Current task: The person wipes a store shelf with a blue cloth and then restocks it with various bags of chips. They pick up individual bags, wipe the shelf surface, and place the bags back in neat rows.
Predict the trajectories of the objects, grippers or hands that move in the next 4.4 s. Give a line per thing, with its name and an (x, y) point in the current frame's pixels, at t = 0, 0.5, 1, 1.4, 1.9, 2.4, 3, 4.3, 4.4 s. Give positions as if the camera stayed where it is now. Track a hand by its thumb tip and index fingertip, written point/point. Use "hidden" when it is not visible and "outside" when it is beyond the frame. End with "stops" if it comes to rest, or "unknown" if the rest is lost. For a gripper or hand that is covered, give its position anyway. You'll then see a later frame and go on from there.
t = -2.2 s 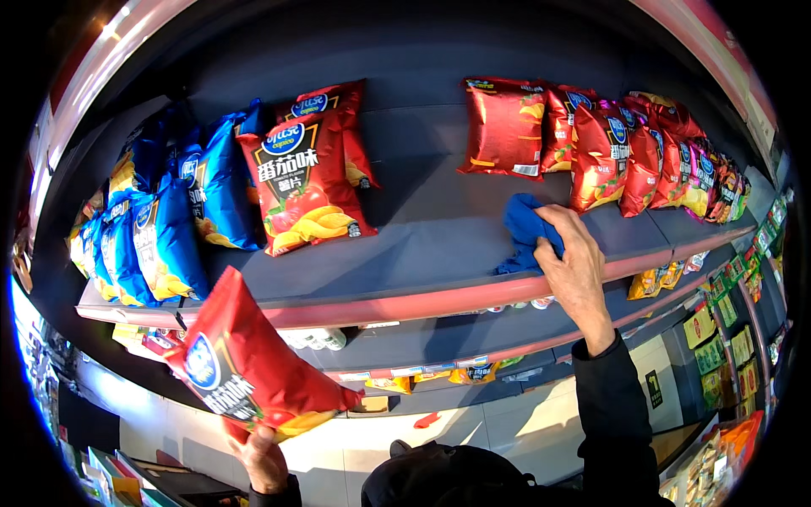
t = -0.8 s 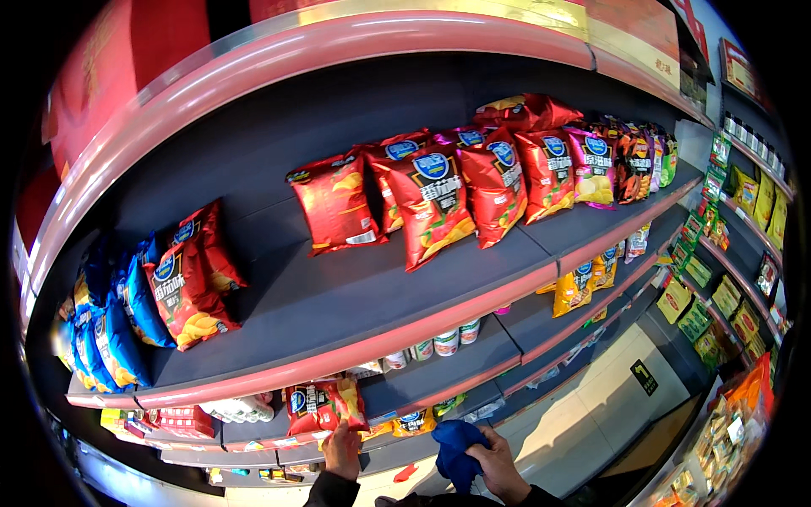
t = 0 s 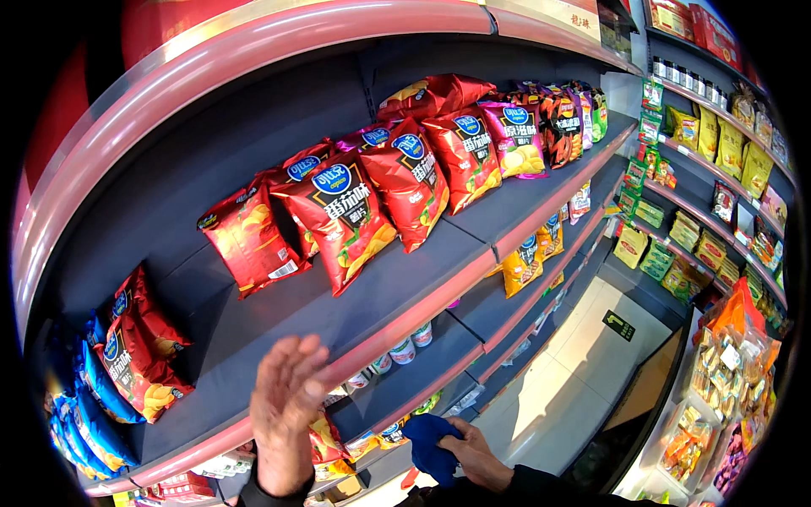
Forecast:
blue cloth: (431, 445) (454, 424) (462, 423) (464, 426) (470, 417) (479, 419) (424, 440) (374, 464) (376, 461)
red tomato chip bag: (340, 218) (334, 214) (316, 212) (240, 307) (375, 436) (363, 409) stops
red tomato chip bag: (408, 184) (408, 184) (408, 184) (408, 184) (408, 184) (408, 184) (408, 184) (516, 322) (514, 360)
left hand: (316, 382)/(297, 340) (355, 240)/(321, 233) (334, 241)/(322, 228) (255, 365)/(223, 342) (393, 454)/(374, 447) (370, 415)/(371, 412) (439, 444)/(420, 427) (376, 463)/(362, 448) (378, 461)/(366, 447)
right hand: (437, 436)/(433, 426) (458, 416)/(450, 407) (467, 412)/(456, 406) (466, 415)/(455, 411) (473, 408)/(465, 400) (484, 410)/(478, 402) (443, 437)/(425, 413) (532, 336)/(522, 292) (525, 381)/(518, 318)

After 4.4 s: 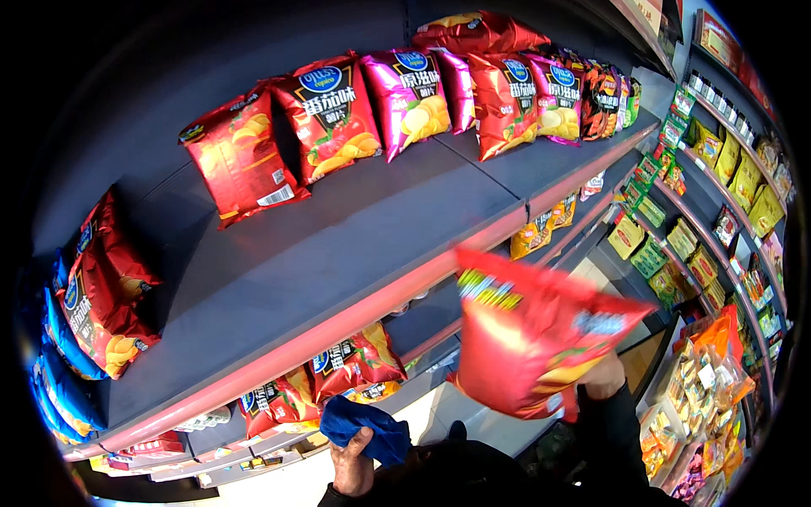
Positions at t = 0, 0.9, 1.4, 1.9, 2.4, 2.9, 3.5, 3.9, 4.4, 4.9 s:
blue cloth: (364, 428) (375, 442) (391, 431) (383, 427) (324, 450) (215, 450) (195, 283) (177, 342) (380, 191) (404, 204)
red tomato chip bag: (539, 336) (421, 323) (420, 322) (426, 318) stops
left hand: (366, 430)/(352, 411) (376, 441)/(362, 426) (394, 427)/(388, 418) (393, 428)/(386, 416) (325, 453)/(322, 422) (243, 503)/(249, 429) (246, 484)/(234, 457) (253, 473)/(250, 454) (283, 455)/(277, 436) (175, 260)/(179, 231)
right hand: (548, 361)/(543, 290) (452, 329)/(425, 316) (452, 326)/(430, 306) (420, 298)/(399, 253) (260, 179)/(286, 148) (253, 466)/(189, 452) (177, 278)/(165, 256) (210, 359)/(179, 340) (396, 204)/(379, 178) (421, 218)/(401, 186)

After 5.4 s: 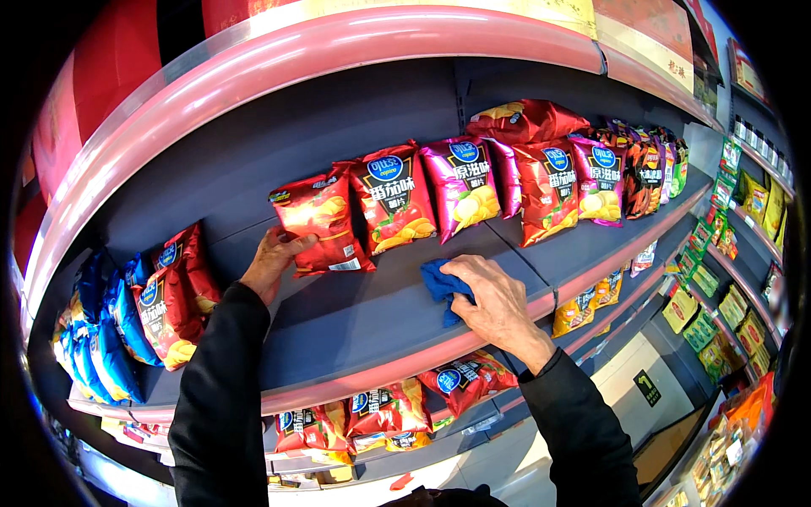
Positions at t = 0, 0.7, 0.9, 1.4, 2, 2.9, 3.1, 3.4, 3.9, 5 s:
blue cloth: (445, 286) (449, 285) (444, 284) (451, 283) (449, 284) (346, 448) (339, 461) (313, 467) (301, 463) (370, 469)
red tomato chip bag: (321, 223) (325, 231) (288, 221) outside (327, 430) (323, 421) stops
red tomato chip bag: (393, 199) (393, 199) (393, 199) (393, 199) (393, 199) (393, 199) (393, 199) (394, 199) (370, 208) (534, 339)
left hand: (313, 236)/(305, 224) (316, 238)/(302, 225) (279, 234)/(265, 218) outside/(244, 475) (318, 432)/(316, 420) (354, 465)/(353, 428) (334, 474)/(331, 444) (311, 481)/(307, 454) (298, 475)/(300, 446) (368, 476)/(366, 456)
right hand: (460, 297)/(450, 269) (463, 294)/(452, 265) (461, 294)/(451, 265) (470, 289)/(456, 261) (466, 291)/(454, 263) (362, 448)/(336, 402) (373, 254)/(399, 216) (382, 221)/(434, 171) (370, 223)/(410, 181) (535, 352)/(563, 312)

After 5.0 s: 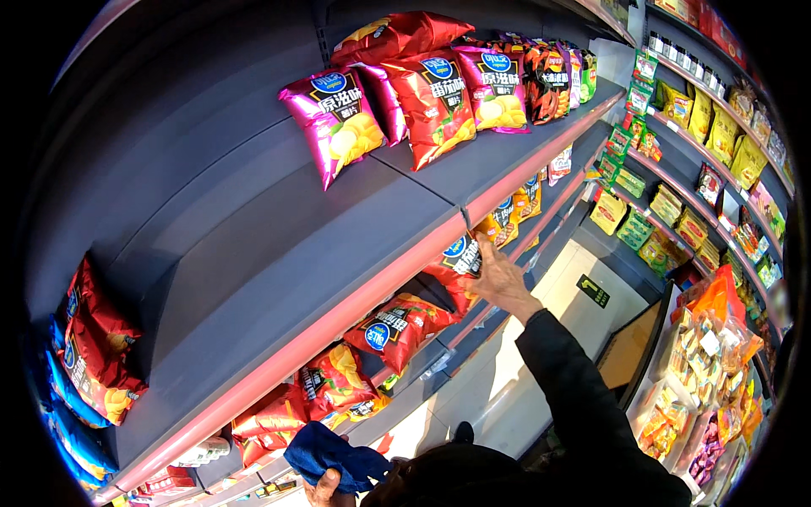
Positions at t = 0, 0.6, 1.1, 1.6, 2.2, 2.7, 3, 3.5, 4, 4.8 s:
blue cloth: (332, 459) (353, 449) (351, 443) (173, 357) (203, 269) (232, 245) (304, 207) (312, 220) (352, 230) (171, 369)
pink chip bag: (333, 122) (333, 122) (333, 122) (333, 122) (333, 122) (333, 122) (333, 122) (333, 122) (342, 122) (350, 125)
left hand: (331, 468)/(323, 445) (357, 450)/(346, 457) (364, 449)/(354, 445) outside/(321, 457) outside/(255, 488) outside/(253, 494) outside/(265, 491) outside/(293, 486) (321, 488)/(327, 463) (292, 506)/(298, 485)
right hand: (464, 282)/(483, 233) (447, 273)/(473, 233) (438, 347)/(437, 310) (203, 361)/(153, 348) (191, 271)/(177, 262) (221, 250)/(218, 237) (283, 193)/(291, 183) (292, 192)/(297, 191) (340, 214)/(331, 201) (193, 383)/(174, 371)

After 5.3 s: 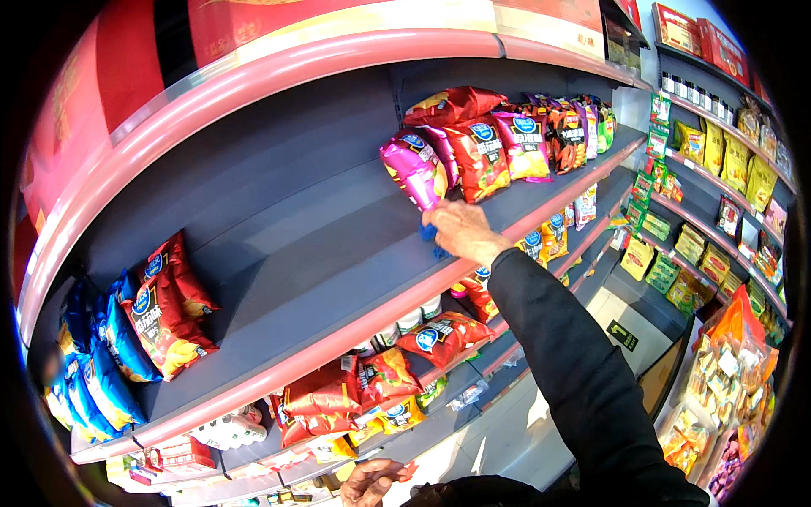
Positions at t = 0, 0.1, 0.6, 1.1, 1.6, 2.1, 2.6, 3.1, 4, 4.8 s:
blue cloth: (435, 236) (458, 217) (410, 432) (387, 463) (384, 475) (406, 460) (388, 465) (297, 486) (296, 474) (380, 469)
red tomato chip bag: (479, 292) (479, 292) (479, 292) (479, 292) (483, 291) (515, 315) (362, 279) (229, 252) stops
left hand: (386, 481)/(388, 464) (398, 480)/(398, 462) (413, 437)/(413, 416) (378, 453)/(381, 443) (376, 466)/(374, 455) (401, 452)/(400, 441) (383, 460)/(386, 447) (295, 480)/(297, 481) (294, 464)/(300, 470) (376, 460)/(381, 450)
right hand: (445, 229)/(431, 219) (470, 210)/(457, 195) (426, 458)/(407, 418) (491, 312)/(507, 288) (483, 301)/(507, 269) (520, 334)/(534, 298) (400, 319)/(409, 229) (236, 261)/(271, 205) (269, 272)/(276, 242) (467, 349)/(455, 321)

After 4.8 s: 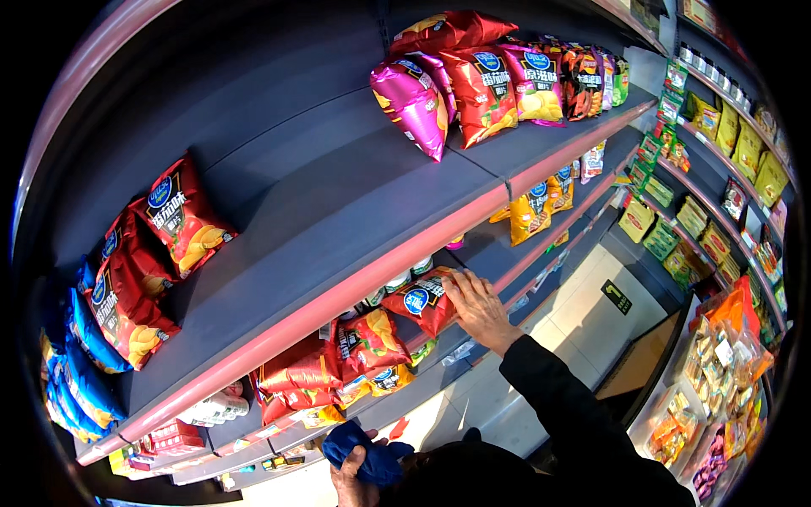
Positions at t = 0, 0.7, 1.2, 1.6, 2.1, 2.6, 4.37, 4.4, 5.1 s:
blue cloth: (365, 455) (390, 448) (366, 461) (337, 471) (331, 477) (323, 471) (298, 465) (299, 466) (344, 462)
red tomato chip bag: (428, 302) (461, 363) (361, 280) (286, 200) (330, 209) (304, 198) (253, 166) stops
left hand: (360, 447)/(365, 431) (384, 456)/(389, 442) (360, 475)/(370, 434) (331, 482)/(340, 439) (324, 488)/(330, 449) (318, 479)/(333, 450) (290, 475)/(301, 447) (291, 475)/(302, 447) (332, 460)/(334, 437)
right hand: (461, 309)/(448, 278) (508, 356)/(505, 330) (435, 265)/(408, 248) (347, 206)/(315, 160) (304, 177)/(334, 150) (289, 159)/(322, 121) (270, 147)/(298, 117) (272, 144)/(300, 114) (371, 376)/(368, 343)

